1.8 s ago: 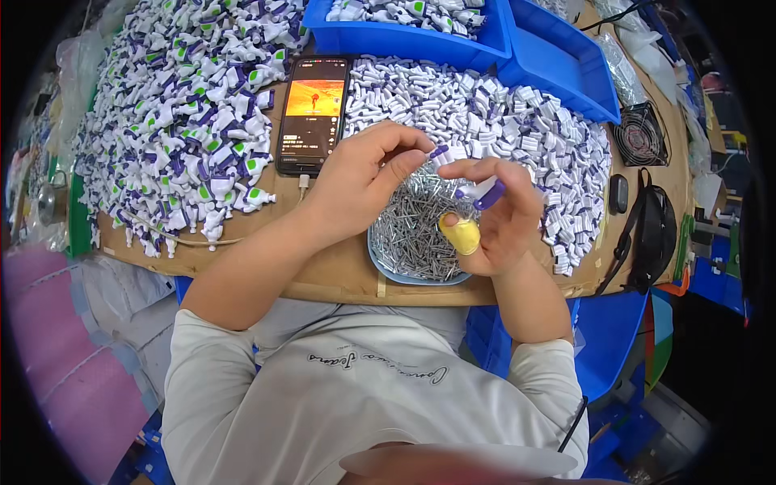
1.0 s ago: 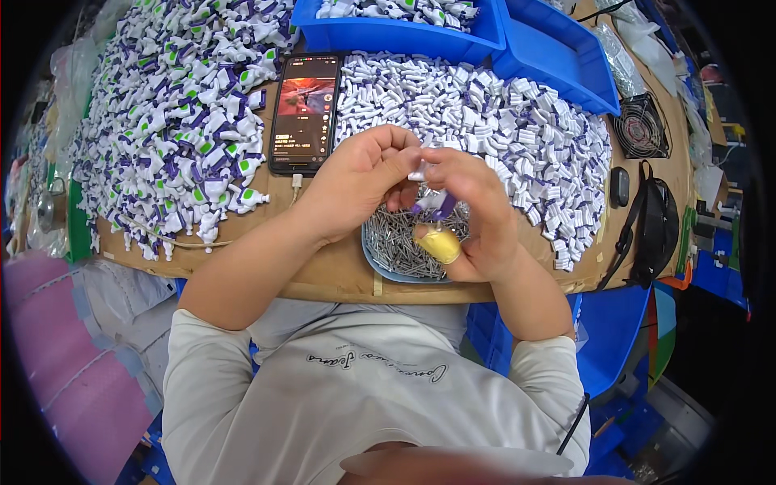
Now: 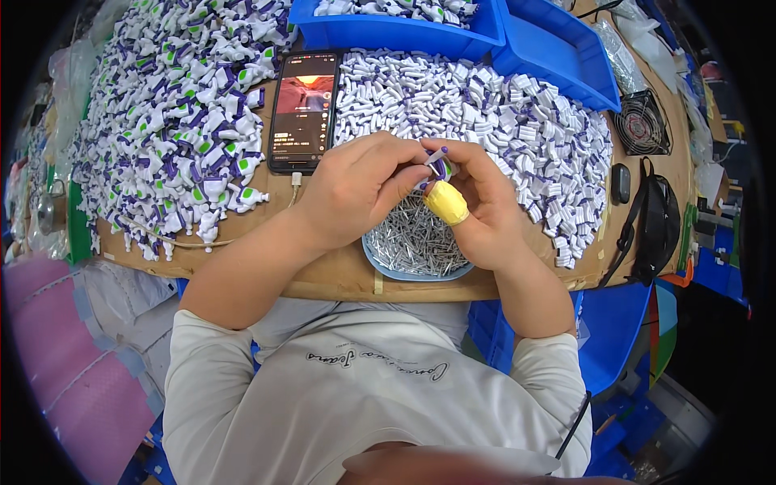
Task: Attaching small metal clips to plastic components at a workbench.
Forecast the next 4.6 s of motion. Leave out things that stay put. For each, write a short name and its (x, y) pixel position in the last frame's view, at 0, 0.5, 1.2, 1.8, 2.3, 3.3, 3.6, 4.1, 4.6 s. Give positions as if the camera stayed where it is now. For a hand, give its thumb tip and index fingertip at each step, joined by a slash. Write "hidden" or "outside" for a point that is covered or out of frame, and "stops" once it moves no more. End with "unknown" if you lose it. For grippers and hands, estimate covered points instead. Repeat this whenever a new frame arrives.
white, purple and green plastic toy part: (438, 169) (453, 167) (434, 173) (444, 166) (436, 179) (446, 216) (447, 214) (414, 145) hidden
ribbed white and purple plastic piece: (417, 159) (416, 142) (417, 150) (432, 166) (431, 177) (434, 218) (436, 215) (395, 149) hidden
left hand: (422, 174)/(420, 156) (405, 154)/(414, 128) (402, 163)/(412, 140) (406, 188)/(420, 176) (420, 169)/(427, 169) (431, 200)/(421, 218) (436, 205)/(427, 220) (388, 139)/(397, 161) (245, 96)/(250, 90)
right hand: (430, 194)/(426, 147) (443, 186)/(432, 157) (435, 190)/(440, 164) (441, 192)/(442, 142) (427, 200)/(430, 157) (416, 262)/(434, 190) (413, 254)/(436, 196) (431, 262)/(477, 190) (422, 241)/(389, 222)

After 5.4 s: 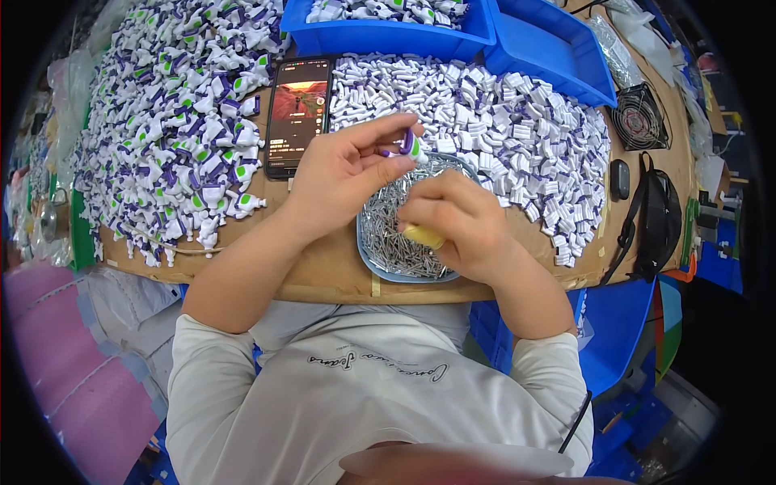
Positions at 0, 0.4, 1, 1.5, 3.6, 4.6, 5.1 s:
white, purple and green plastic toy part: (410, 147) (420, 155) (419, 159) (422, 168) (430, 165) (424, 171) (423, 177)
ribbed white and purple plastic piece: hidden hidden hidden hidden (379, 162) (398, 140) (409, 156)
thin white plastic piece with purple tip: hidden hidden hidden hidden (424, 153) (360, 142) (370, 156)
small metal pin: hidden (425, 171) (427, 177) (424, 194) hidden hidden hidden
left hand: (407, 166)/(410, 112) (409, 180)/(410, 162) (414, 182)/(407, 170) (409, 189)/(411, 180) (414, 172)/(412, 154) (389, 137)/(396, 105) (404, 155)/(416, 126)
right hand: (417, 222)/(405, 211) (439, 181)/(438, 167) (436, 193)/(444, 186) (431, 195)/(428, 148) (427, 190)/(420, 149) (426, 194)/(433, 163) (419, 207)/(431, 173)

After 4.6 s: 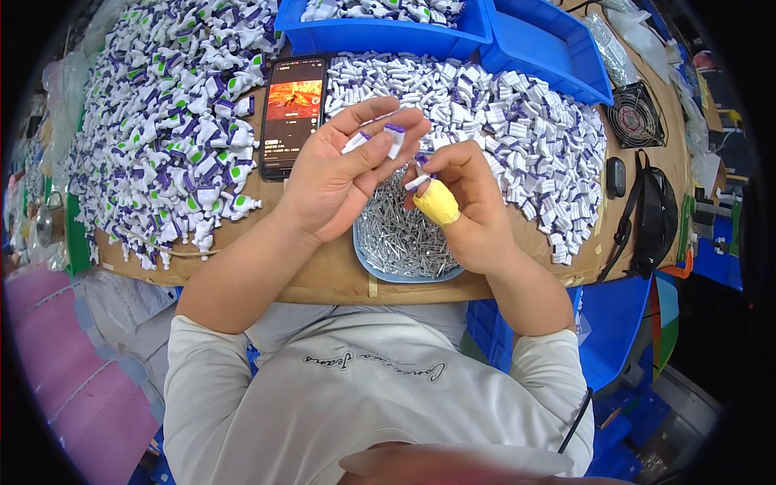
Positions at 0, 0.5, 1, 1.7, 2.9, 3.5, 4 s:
white, purple and green plastic toy part: (421, 171) (419, 177) (438, 176) (427, 226) (432, 220) (424, 205) (367, 6)
ribbed white and purple plastic piece: (394, 139) (405, 156) (409, 185) (415, 226) (417, 222) (406, 202) hidden
thin white plastic piece with purple tip: (355, 142) (366, 157) hidden hidden hidden hidden hidden
left hand: (385, 137)/(392, 104) (401, 155)/(412, 126) (381, 142)/(405, 131) (414, 213)/(414, 226) (415, 208)/(433, 223) (415, 205)/(404, 211) (313, 73)/(355, 58)
right hand: (423, 194)/(429, 163) (416, 207)/(428, 172) (429, 188)/(427, 145) (414, 250)/(419, 206) (407, 264)/(423, 198) (398, 233)/(419, 187) (409, 248)/(440, 188)

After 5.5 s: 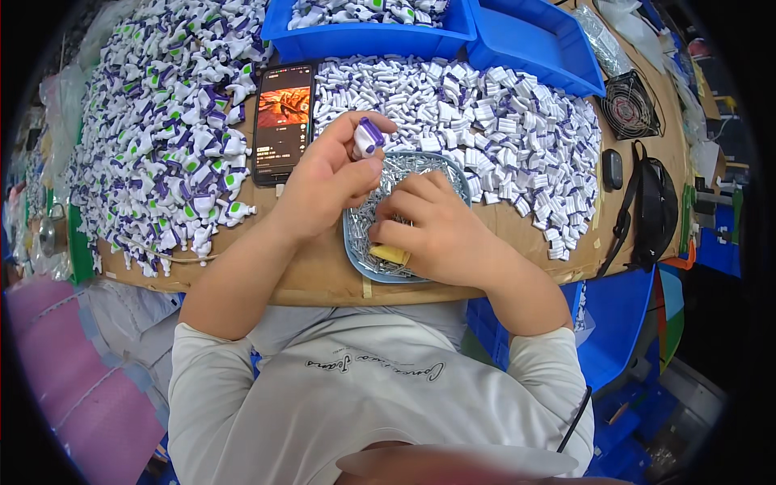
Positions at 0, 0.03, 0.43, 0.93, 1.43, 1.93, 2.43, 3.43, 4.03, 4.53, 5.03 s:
white, purple and green plastic toy part: (367, 137) (369, 137) (385, 159) (390, 170) (403, 174) (396, 168) (403, 189) (397, 202) (407, 181) (422, 166) (426, 154)
thin white plastic piece with purple tip: hidden hidden hidden hidden hidden hidden hidden (386, 121) (414, 161) (442, 157) (450, 155)
small metal pin: hidden hidden (401, 178) (403, 182) (425, 169) (419, 173) hidden hidden hidden hidden hidden
left hand: (377, 164)/(391, 128) (379, 168)/(391, 128) (390, 191)/(403, 136) (391, 191)/(404, 139) (397, 198)/(413, 146) (401, 196)/(412, 146) (410, 214)/(407, 148) (375, 138)/(374, 125) (393, 186)/(390, 170) (395, 197)/(414, 170) (373, 151)/(380, 129)
right hand: (398, 240)/(385, 233) (397, 238)/(385, 231) (412, 198)/(405, 176) (419, 194)/(409, 173) (436, 186)/(436, 163) (433, 193)/(443, 168) (416, 208)/(411, 192) (402, 251)/(413, 236) (409, 211)/(406, 151) (423, 199)/(430, 152) (425, 185)/(438, 145)

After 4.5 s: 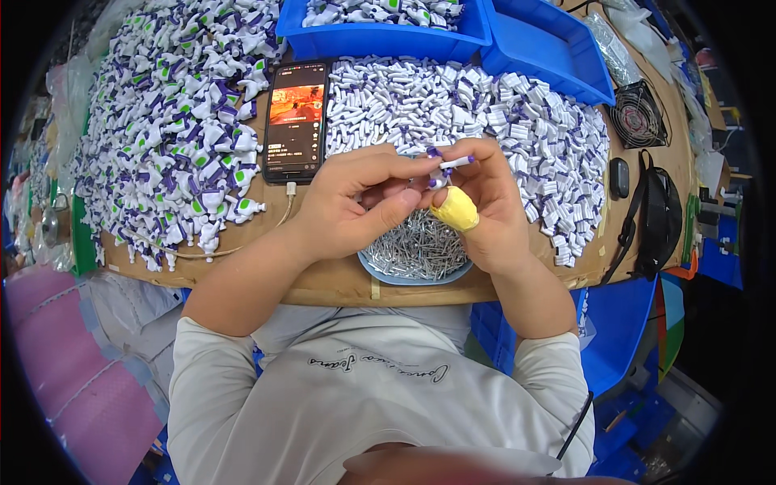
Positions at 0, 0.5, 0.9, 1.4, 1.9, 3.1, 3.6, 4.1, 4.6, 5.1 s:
white, purple and green plastic toy part: (438, 170) (441, 158) (429, 171) (417, 181) (426, 170) (433, 174) (437, 187) (428, 225) (426, 240) (439, 225)
ribbed white and purple plastic piece: hidden (385, 141) (406, 165) (409, 175) (411, 175) (414, 169) (417, 186) (415, 226) (416, 241) (425, 227)
left hand: (410, 199)/(429, 173) (388, 152)/(396, 130) (401, 171)/(413, 148) (395, 175)/(415, 156) (397, 177)/(415, 158) (394, 166)/(398, 141) (408, 176)/(412, 185) (414, 208)/(424, 226) (417, 223)/(420, 242) (425, 207)/(415, 235)
right hand: (437, 202)/(446, 156) (439, 188)/(454, 149) (424, 206)/(438, 158) (419, 210)/(429, 172) (423, 213)/(437, 173) (416, 208)/(422, 151) (414, 215)/(423, 169) (410, 260)/(415, 198) (411, 264)/(418, 211) (405, 270)/(424, 203)

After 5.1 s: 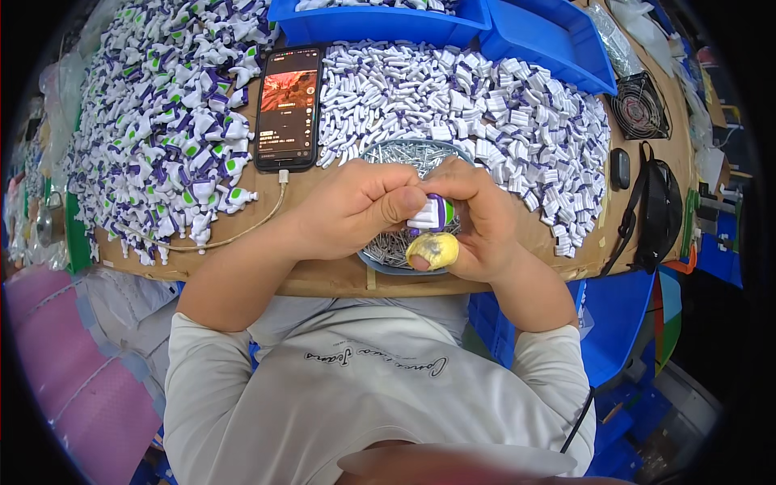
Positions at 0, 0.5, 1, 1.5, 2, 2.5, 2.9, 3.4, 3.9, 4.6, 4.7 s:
white, purple and green plastic toy part: (438, 212) (410, 203) hidden hidden hidden hidden hidden hidden hidden hidden hidden
white, purple and green plastic toy part: hidden hidden hidden (310, 65) (409, 125) (413, 133) (421, 153) (492, 95) (497, 87) stops
ribbed white and purple plastic piece: (423, 215) (394, 205) hidden hidden hidden hidden hidden hidden hidden hidden hidden
small metal pin: hidden hidden hidden hidden (433, 160) (416, 161) (417, 184) hidden hidden hidden hidden
left hand: (423, 194)/(412, 222) (393, 203)/(369, 212) (244, 95)/(241, 83) (295, 68)/(297, 65) (396, 150)/(401, 125) (396, 159)/(401, 141) (400, 183)/(403, 169) (377, 121)/(381, 102) (391, 119)/(389, 107) (405, 160)/(404, 144) (406, 161)/(405, 145)
right hand: (402, 260)/(421, 189) (401, 228)/(421, 174) (401, 236)/(388, 205) (419, 229)/(394, 219) (440, 184)/(447, 167) (427, 181)/(432, 167) (422, 197)/(434, 156) (475, 125)/(499, 77) stops

